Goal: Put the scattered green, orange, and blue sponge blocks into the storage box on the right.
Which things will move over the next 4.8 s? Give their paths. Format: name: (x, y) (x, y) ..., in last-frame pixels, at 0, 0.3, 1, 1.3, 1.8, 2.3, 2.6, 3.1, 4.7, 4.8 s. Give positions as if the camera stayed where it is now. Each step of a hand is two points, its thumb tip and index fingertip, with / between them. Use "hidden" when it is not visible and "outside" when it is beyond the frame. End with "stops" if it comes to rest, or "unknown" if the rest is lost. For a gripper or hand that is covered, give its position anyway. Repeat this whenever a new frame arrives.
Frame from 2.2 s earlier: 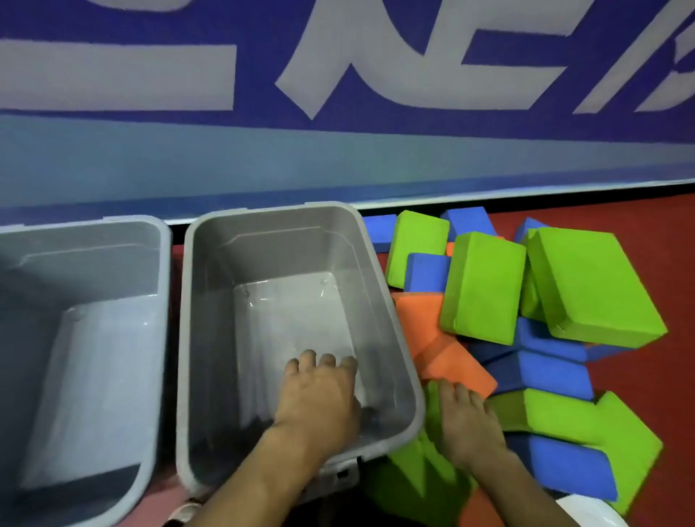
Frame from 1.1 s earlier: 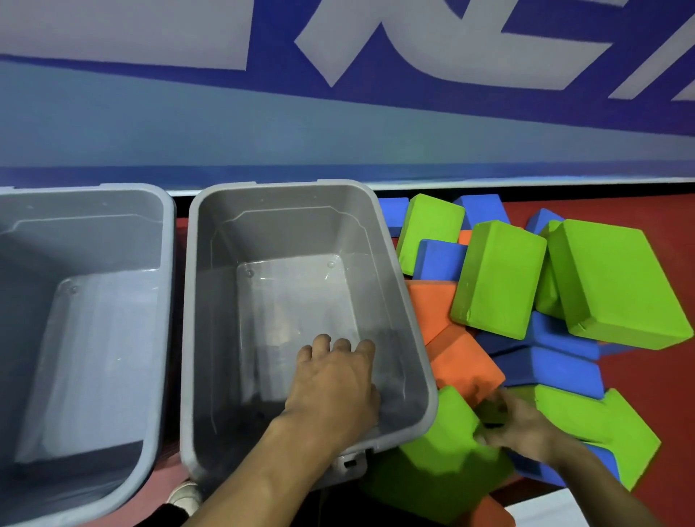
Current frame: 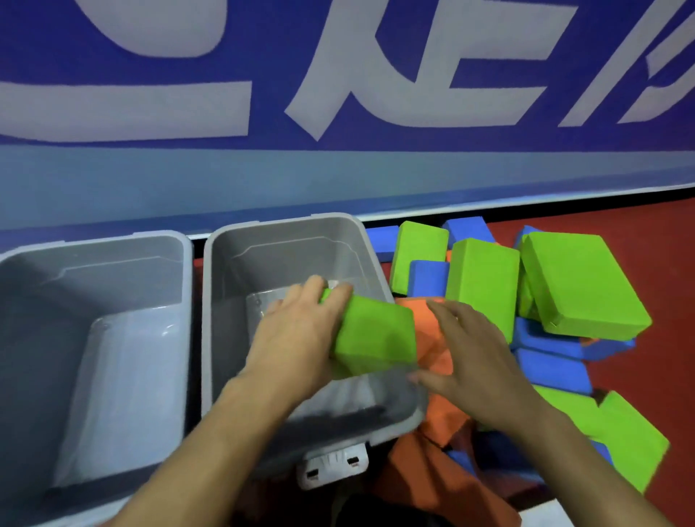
green sponge block: (364, 335) (319, 344) (304, 364) (287, 360) (283, 415) (281, 411) (286, 413) (278, 395) (284, 398) (284, 398)
orange sponge block: (445, 413) (444, 388) (455, 367) (394, 314) (364, 394) (358, 392) (354, 400) (361, 398) stops
green sponge block: (584, 285) (584, 285) (584, 285) (584, 285) (584, 285) (584, 285) (584, 285) (584, 285) (359, 230) (347, 218)
green sponge block: (483, 285) (483, 285) (483, 285) (483, 285) (483, 285) (483, 285) (483, 285) (483, 285) (473, 269) (459, 263)
left hand: (337, 356)/(354, 282) (283, 371)/(302, 310) (278, 379)/(280, 331) (275, 381)/(258, 335) (270, 440)/(262, 371) (270, 428)/(256, 373) (277, 425)/(276, 368) (331, 386)/(317, 358) (351, 260)/(318, 220) (332, 255)/(309, 206)
right hand: (415, 377)/(429, 307) (433, 385)/(453, 342) (453, 388)/(475, 338) (409, 342)/(422, 278) (327, 437)/(336, 377) (320, 425)/(322, 371) (323, 417)/(324, 377) (392, 326)/(390, 321) (464, 292)/(478, 296) (450, 287)/(489, 284)

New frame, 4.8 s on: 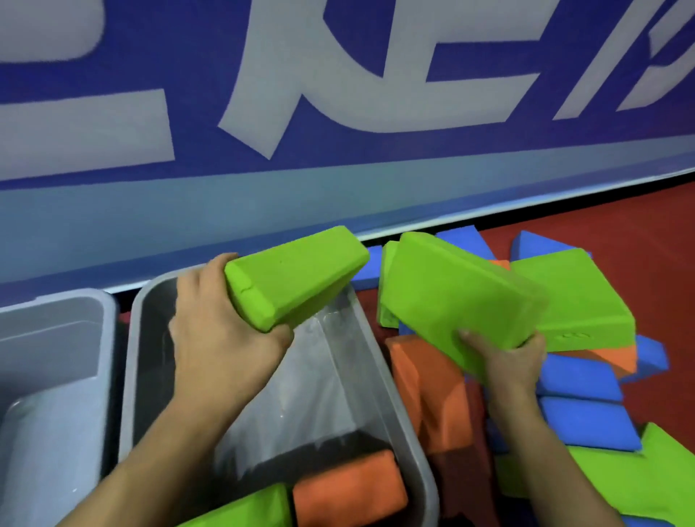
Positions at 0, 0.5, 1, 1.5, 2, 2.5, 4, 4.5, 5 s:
green sponge block: (295, 278) (181, 474) (220, 489) (233, 475) stops
green sponge block: (462, 299) (321, 442) (317, 452) (336, 438) stops
green sponge block: (603, 478) (603, 478) (603, 478) (603, 478) (603, 478) (580, 466) (223, 416) (228, 420) (231, 413)
blue sponge block: outside outside outside outside outside outside (316, 392) (312, 393) (311, 393)
left hand: (284, 327)/(243, 259) (242, 487)/(229, 386) (293, 493)/(261, 441) (390, 450)/(363, 398) (606, 508)/(613, 482) (609, 516)/(611, 503) (217, 441)/(208, 370) (228, 447)/(217, 374) (466, 406)/(476, 353)
right hand: (455, 340)/(503, 324) (347, 482)/(316, 393) (298, 468)/(310, 415) (408, 431)/(406, 401) outside/(602, 515) outside/(599, 517) (284, 433)/(293, 357) (266, 425)/(284, 376) (524, 413)/(545, 360)

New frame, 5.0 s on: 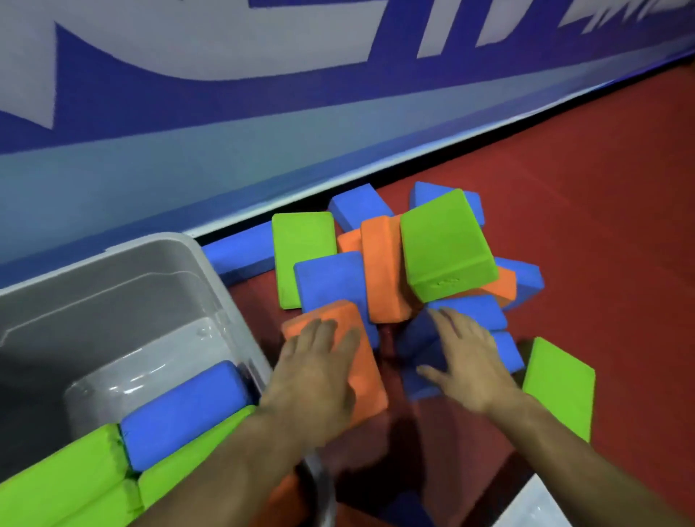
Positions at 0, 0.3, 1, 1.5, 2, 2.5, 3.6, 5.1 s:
blue sponge block: (456, 317) (457, 319) (451, 365) (354, 266) outside outside (27, 438) (27, 438)
blue sponge block: (462, 362) (470, 363) (487, 424) (468, 330) (107, 320) (160, 365) stops
green sponge block: (447, 246) (447, 246) (447, 246) (447, 246) (447, 246) (447, 246) (445, 246) (8, 376)
orange sponge block: (342, 359) (342, 359) (342, 359) (342, 359) (342, 359) (342, 359) (342, 359) (325, 340)
left hand: (348, 384)/(356, 322) (439, 356)/(459, 320) (430, 404)/(441, 346) (357, 299)/(337, 216) outside outside (256, 355)/(230, 322) outside
right hand: (416, 369)/(432, 309) (468, 428)/(478, 340) (506, 461)/(511, 401) (522, 387)/(514, 301) (82, 396)/(38, 292) (113, 421)/(119, 317) (436, 270)/(470, 300) (300, 365)/(294, 296)

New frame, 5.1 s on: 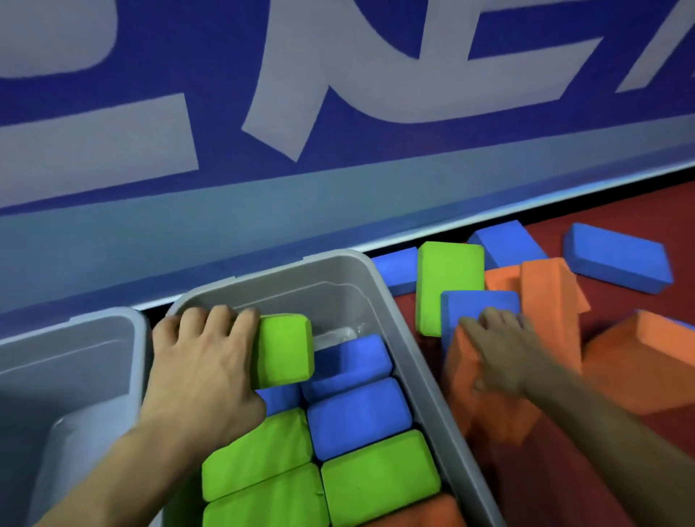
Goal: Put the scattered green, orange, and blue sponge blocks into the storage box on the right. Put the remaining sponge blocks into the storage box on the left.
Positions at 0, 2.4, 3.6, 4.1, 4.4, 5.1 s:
green sponge block: (261, 350) (241, 352) stops
orange sponge block: (486, 380) (324, 330) stops
orange sponge block: hidden outside (572, 477) (233, 524) outside outside
left hand: (243, 400)/(240, 332) (423, 497)/(397, 437) (468, 506)/(547, 393) outside/(211, 453) outside outside
right hand: (471, 401)/(464, 328) outside outside outside/(675, 456) outside/(304, 384) outside

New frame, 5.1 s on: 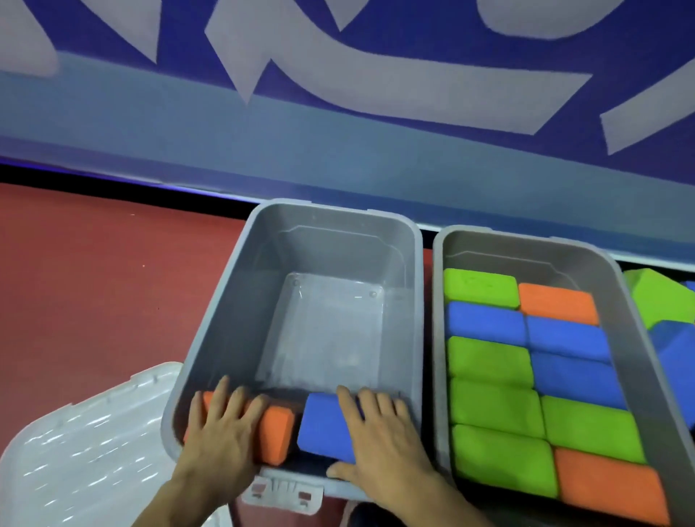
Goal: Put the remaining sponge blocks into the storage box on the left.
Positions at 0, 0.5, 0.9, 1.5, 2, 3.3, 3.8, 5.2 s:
orange sponge block: (244, 427) (262, 391) (258, 402) hidden hidden hidden hidden (275, 388)
blue sponge block: (345, 427) (347, 407) (335, 423) (354, 419) stops
blue sponge block: outside outside outside outside outside outside outside (272, 375)
orange sponge block: outside outside outside outside outside outside outside (349, 381)
left hand: (234, 488)/(257, 417) (265, 413)/(277, 362) (267, 429)/(276, 382) (452, 363)/(453, 331) (547, 411)/(561, 387) (688, 414)/outside outside (263, 392)/(255, 346)
right hand: (324, 486)/(348, 398) (327, 429)/(344, 371) (315, 447)/(330, 388) (576, 325)/(574, 315) outside outside outside (303, 395)/(329, 352)

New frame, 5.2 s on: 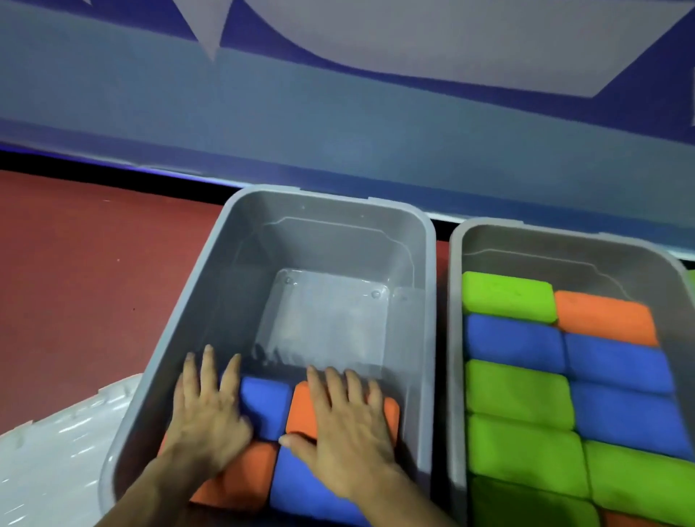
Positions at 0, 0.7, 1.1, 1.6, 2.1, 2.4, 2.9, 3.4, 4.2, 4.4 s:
blue sponge block: (248, 405) hidden hidden hidden hidden hidden hidden (231, 399) stops
green sponge block: outside outside outside outside outside outside outside (230, 268) (259, 346) (248, 338)
orange sponge block: outside outside outside outside outside outside outside (451, 299) (356, 353) (356, 351)
left hand: (236, 428)/(231, 365) outside outside outside outside outside outside (258, 337)/(282, 231) (287, 371)/(277, 301) (315, 378)/(308, 308)
right hand: (283, 439)/(318, 377) outside (685, 354)/(688, 317) outside outside outside outside (459, 385)/(477, 253) (343, 395)/(367, 315) (353, 369)/(372, 322)

